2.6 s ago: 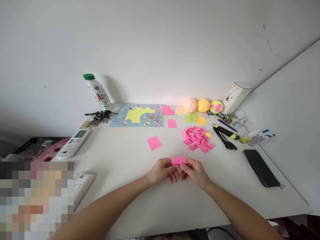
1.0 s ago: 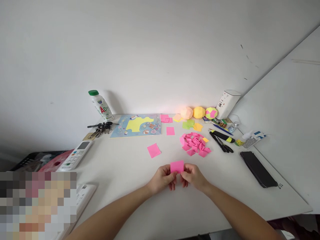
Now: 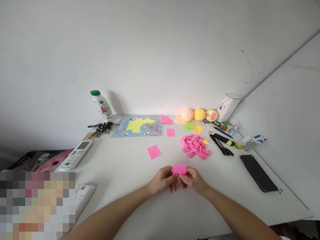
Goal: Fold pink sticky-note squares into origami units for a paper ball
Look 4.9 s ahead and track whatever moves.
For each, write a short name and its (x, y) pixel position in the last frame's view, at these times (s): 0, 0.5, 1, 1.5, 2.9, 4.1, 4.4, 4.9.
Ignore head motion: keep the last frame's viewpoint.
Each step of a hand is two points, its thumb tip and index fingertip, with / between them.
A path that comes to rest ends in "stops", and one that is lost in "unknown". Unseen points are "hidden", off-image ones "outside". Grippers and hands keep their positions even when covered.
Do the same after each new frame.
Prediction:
pink sticky-note square: (179, 169) (178, 169) (176, 173) (176, 175) (176, 172) (177, 179) (179, 177) (176, 169)
left hand: (179, 174)/(176, 177) (178, 172)/(177, 173) (175, 168)/(176, 171) (177, 170)/(179, 174) (175, 172)/(179, 177) (176, 170)/(181, 181) (178, 173)/(182, 182) (173, 165)/(178, 173)
right hand: (181, 175)/(181, 177) (181, 170)/(184, 172) (179, 182)/(179, 168) (180, 181)/(179, 178) (181, 174)/(179, 174) (183, 174)/(179, 174) (184, 168)/(183, 173) (181, 181)/(179, 177)

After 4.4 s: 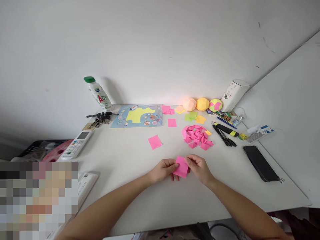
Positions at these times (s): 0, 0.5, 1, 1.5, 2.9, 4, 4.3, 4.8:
pink sticky-note square: (181, 167) (178, 160) stops
left hand: (180, 163)/(183, 172) (175, 156)/(179, 163) (177, 162)/(182, 166) (180, 164)/(183, 170) (179, 162)/(181, 167) stops
right hand: (186, 159)/(185, 163) (183, 171)/(181, 167) (183, 164)/(182, 167) (182, 165)/(182, 168) (182, 163)/(184, 167) (182, 163)/(184, 168) (182, 162)/(185, 169) (182, 163)/(187, 169)

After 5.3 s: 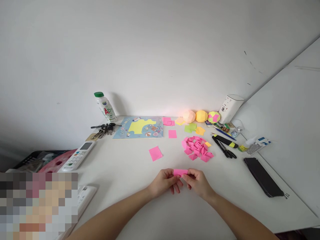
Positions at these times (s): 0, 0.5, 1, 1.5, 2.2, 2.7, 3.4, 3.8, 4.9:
pink sticky-note square: (181, 172) (180, 172) (180, 172) (181, 175) (180, 175) (184, 173) (182, 174) (182, 174) (181, 181)
left hand: (181, 175)/(181, 179) (182, 175)/(182, 179) (181, 175)/(180, 179) (182, 178)/(180, 181) (182, 179)/(179, 181) (179, 175)/(177, 177) (180, 178)/(174, 173) (179, 179)/(181, 174) (180, 181)/(177, 175)
right hand: (183, 174)/(186, 181) (183, 174)/(188, 181) (183, 174)/(188, 182) (183, 181)/(182, 183) (183, 180)/(182, 183) (186, 178)/(186, 181) (186, 171)/(188, 178) (189, 173)/(185, 167) (182, 178)/(186, 184)

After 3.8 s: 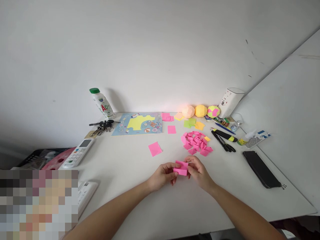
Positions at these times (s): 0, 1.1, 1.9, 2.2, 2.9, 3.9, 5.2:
pink sticky-note square: (181, 168) (181, 175) (179, 171) (180, 172) (180, 174) (181, 173) (181, 177)
left hand: (179, 173)/(181, 168) (179, 175)/(176, 169) (179, 175)/(183, 169) (180, 175)/(183, 174) (180, 175)/(183, 175) (179, 173)/(177, 177) (179, 172)/(178, 171)
right hand: (188, 167)/(185, 161) (181, 172)/(186, 178) (183, 170)/(184, 174) (183, 171)/(184, 168) (184, 170)/(184, 170) (186, 167)/(185, 171) (182, 173)/(177, 170)

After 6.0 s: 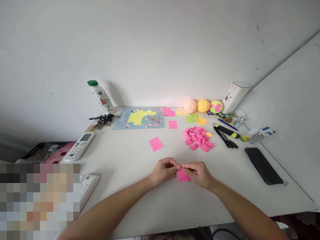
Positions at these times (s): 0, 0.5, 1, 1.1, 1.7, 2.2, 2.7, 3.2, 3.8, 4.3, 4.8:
pink sticky-note square: (183, 174) (183, 173) (182, 174) (182, 175) (184, 176) (181, 173) (183, 172) (180, 169) stops
left hand: (180, 167)/(177, 168) (177, 163)/(177, 168) (181, 167)/(179, 169) (181, 169)/(179, 170) (180, 167)/(178, 168) (179, 168)/(177, 170) (177, 163)/(175, 167) (180, 166)/(175, 159) (180, 168)/(178, 164) (179, 169)/(181, 160) (180, 168)/(183, 168)
right hand: (184, 169)/(178, 170) (184, 169)/(179, 171) (183, 170)/(179, 172) (183, 171)/(179, 174) (185, 171)/(184, 175) (188, 169)/(189, 173) (185, 168)/(185, 174) (184, 167)/(180, 164) (184, 166)/(182, 163) stops

